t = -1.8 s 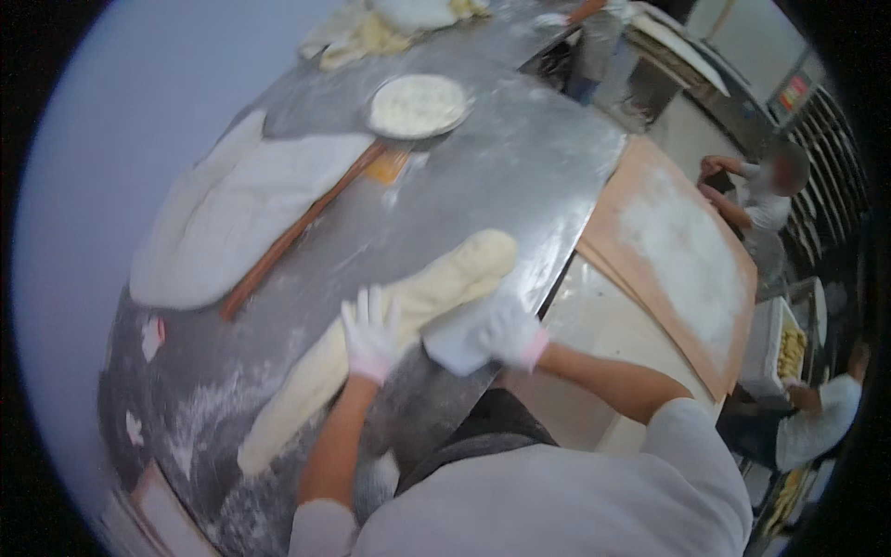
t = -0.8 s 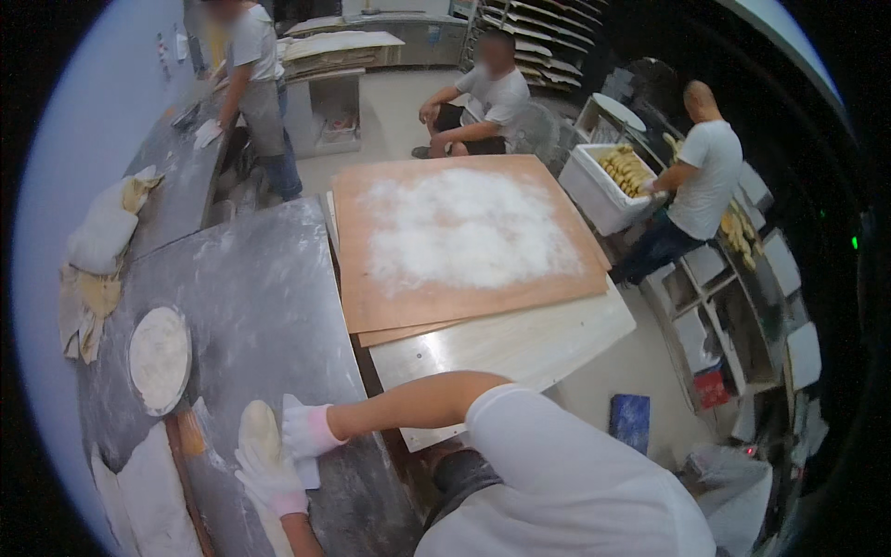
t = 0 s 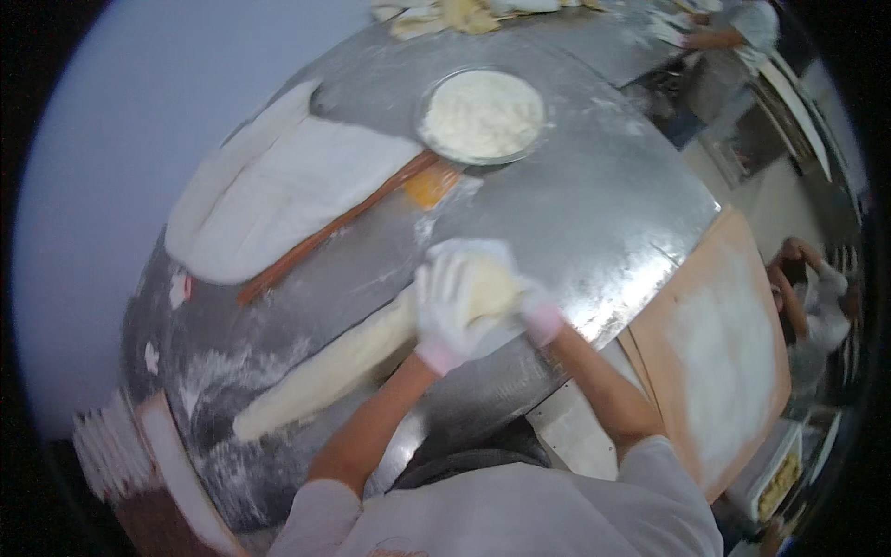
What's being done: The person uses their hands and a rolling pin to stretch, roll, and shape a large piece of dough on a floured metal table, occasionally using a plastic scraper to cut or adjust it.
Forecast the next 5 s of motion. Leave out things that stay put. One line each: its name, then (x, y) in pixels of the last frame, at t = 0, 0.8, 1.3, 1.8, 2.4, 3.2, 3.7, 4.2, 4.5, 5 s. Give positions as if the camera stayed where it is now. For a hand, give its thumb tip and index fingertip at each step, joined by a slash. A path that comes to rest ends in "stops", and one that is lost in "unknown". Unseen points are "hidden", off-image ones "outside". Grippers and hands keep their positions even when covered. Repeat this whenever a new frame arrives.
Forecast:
long dough log: (383, 338) (404, 321) (387, 332) (371, 336) (379, 336) (362, 331) (378, 369) (378, 332) (389, 340) (374, 363)
white plastic scraper: (473, 256) (480, 182) stops
left hand: (484, 314)/(453, 257) (374, 318)/(357, 278) (315, 344)/(295, 315) (287, 366)/(273, 351) (288, 379)/(266, 354) (254, 380)/(235, 364) (289, 431)/(254, 399) (239, 415)/(221, 386) (220, 438)/(204, 410) (342, 375)/(337, 344)
right hand: (491, 290)/(480, 284) (535, 217)/(539, 202) (330, 335)/(330, 302) (318, 361)/(310, 342) (317, 371)/(295, 349) (285, 371)/(269, 354) (324, 436)/(290, 424) (300, 377)/(289, 345) (272, 399)/(255, 367) (379, 356)/(358, 332)

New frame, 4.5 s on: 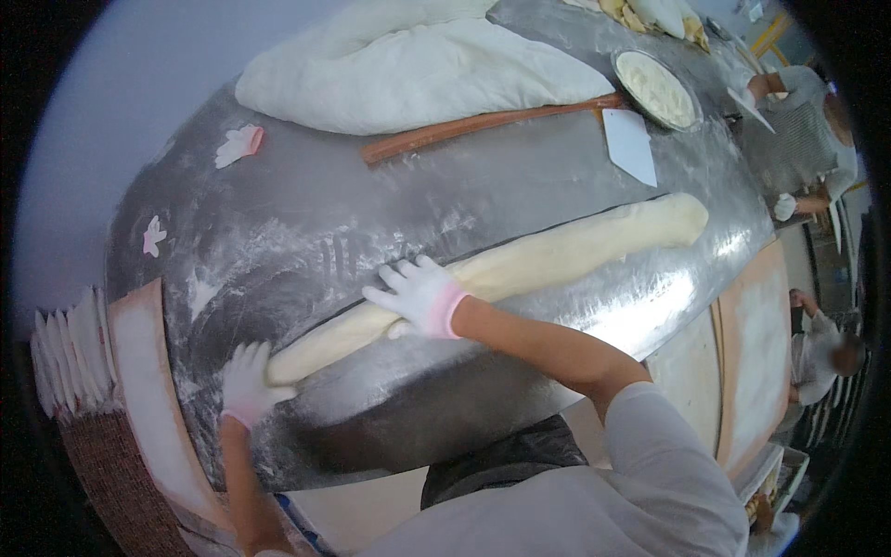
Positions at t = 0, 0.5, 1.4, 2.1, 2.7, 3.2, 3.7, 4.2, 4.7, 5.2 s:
long dough log: (490, 274) (489, 294) (526, 257) (545, 264) (445, 280) stops
white plastic scraper: (629, 145) (629, 145) (629, 145) (629, 145) (633, 158) (496, 57) (455, 48) (330, 56) (229, 128) (352, 68)
large dough lump: hidden hidden (374, 81) (374, 81) (374, 81) (374, 81) (374, 81) (336, 100) (317, 115) (322, 108)
left hand: (272, 381)/(248, 338) (489, 298)/(492, 260) (574, 246)/(591, 224) (616, 238)/(610, 209) (591, 153)/(595, 167) (281, 163)/(260, 159) (268, 152)/(249, 151) (264, 142)/(246, 142) (229, 144)/(222, 146) (242, 124)/(246, 124)
right hand: (374, 325)/(354, 279) (527, 282)/(511, 251) (618, 229)/(613, 202) (649, 224)/(640, 198) (624, 187)/(623, 170) (484, 53)/(478, 38) (436, 43)/(430, 28) (318, 55)/(317, 49) (234, 116)/(227, 107) (361, 102)/(362, 92)

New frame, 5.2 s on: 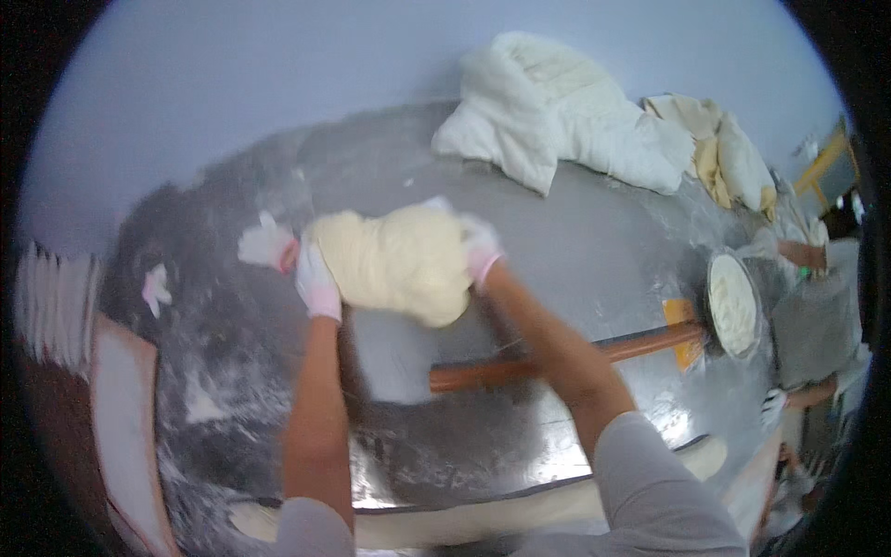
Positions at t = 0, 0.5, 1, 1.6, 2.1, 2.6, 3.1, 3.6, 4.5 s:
long dough log: (487, 519) (487, 519) (487, 519) (487, 519) (487, 519) (487, 519) (487, 519) (558, 473) (553, 469)
white plastic scraper: (440, 209) hidden hidden (754, 418) (821, 412) (772, 450) (707, 432) (683, 372) (683, 372)
large dough lump: (394, 260) (434, 416) (662, 462) (802, 434) stops
left hand: (288, 242)/(293, 236) (262, 391)/(302, 345) (641, 391)/(656, 380) (747, 342)/(734, 338) (757, 407)/(757, 397) (750, 450)/(745, 445) (599, 543)/(596, 534) (665, 465)/(660, 435) (637, 470)/(637, 435)
right hand: (442, 265)/(444, 247) (481, 419)/(469, 392) (709, 479)/(711, 457) (741, 434)/(747, 429) (805, 436)/(809, 431) (772, 459)/(771, 442) (721, 428)/(713, 414) (662, 465)/(668, 434) (662, 468)/(666, 430)

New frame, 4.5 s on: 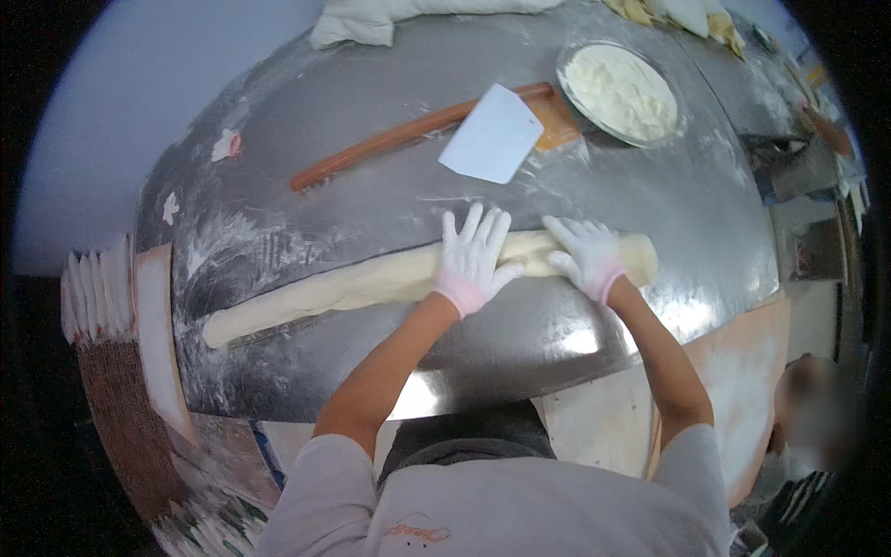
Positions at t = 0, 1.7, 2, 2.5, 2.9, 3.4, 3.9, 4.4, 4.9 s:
long dough log: (429, 270) (370, 277) (383, 287) (388, 278) (390, 286) (422, 275) (435, 279) (432, 271) (441, 265)
left hand: (489, 262)/(471, 213) (250, 278)/(234, 254) (268, 343)/(245, 309) (235, 339)/(217, 308) (287, 283)/(273, 249) (326, 260)/(305, 226) (442, 287)/(428, 239) (409, 303)/(399, 249) (420, 275)/(406, 224)
right hand: (524, 266)/(529, 221) (295, 278)/(297, 239) (292, 350)/(279, 316) (280, 278)/(282, 247) (363, 236)/(369, 214) (386, 223)/(399, 190) (490, 280)/(492, 241) (471, 292)/(462, 239) (460, 271)/(458, 224)

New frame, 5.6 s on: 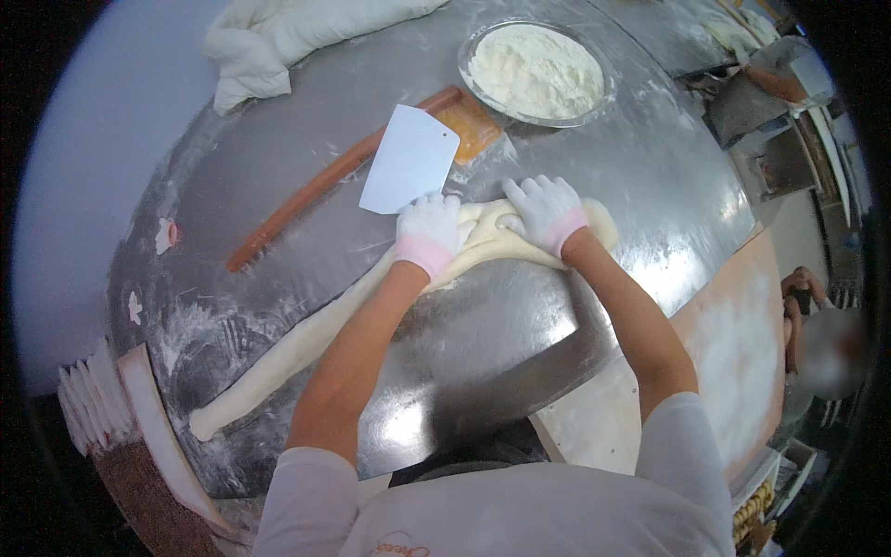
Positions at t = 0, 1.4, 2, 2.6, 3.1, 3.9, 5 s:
long dough log: (390, 274) (412, 270) (418, 264) (418, 266) (398, 277) (378, 302) (331, 297)
left hand: (444, 228)/(428, 213) (503, 227)/(498, 187) (518, 224)/(535, 196) (524, 220)/(512, 183) (479, 209)/(455, 183) (381, 331)/(341, 288) (186, 434)/(177, 440)
right hand: (485, 222)/(493, 188) (531, 215)/(522, 182) (557, 204)/(542, 181) (539, 221)/(528, 175) (548, 175)/(543, 151) (597, 120)/(595, 111) (409, 319)/(409, 308)

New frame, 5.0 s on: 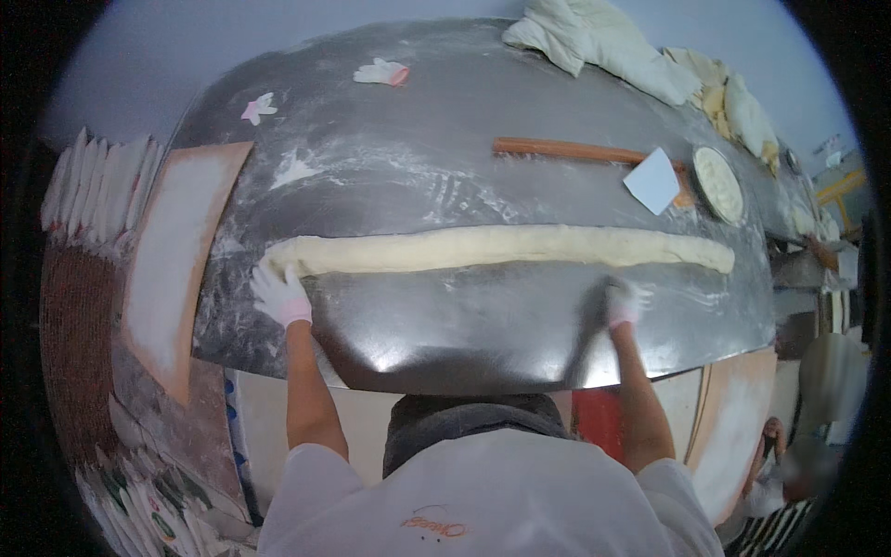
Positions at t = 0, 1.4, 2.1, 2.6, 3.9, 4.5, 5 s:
long dough log: (494, 245) (519, 247) (519, 247) (519, 247) (559, 265) (568, 306) (521, 303)
left hand: (278, 262)/(249, 262) (380, 320)/(347, 286) (301, 299)/(277, 295) (521, 319)/(516, 294) (624, 227)/(615, 215) (625, 260)/(617, 241) (532, 258)/(524, 229)
right hand: (583, 291)/(582, 285) (622, 316)/(635, 292) (543, 325)/(548, 294) (577, 321)/(584, 289) (672, 229)/(667, 220) (664, 319)/(672, 285) (570, 307)/(570, 264)

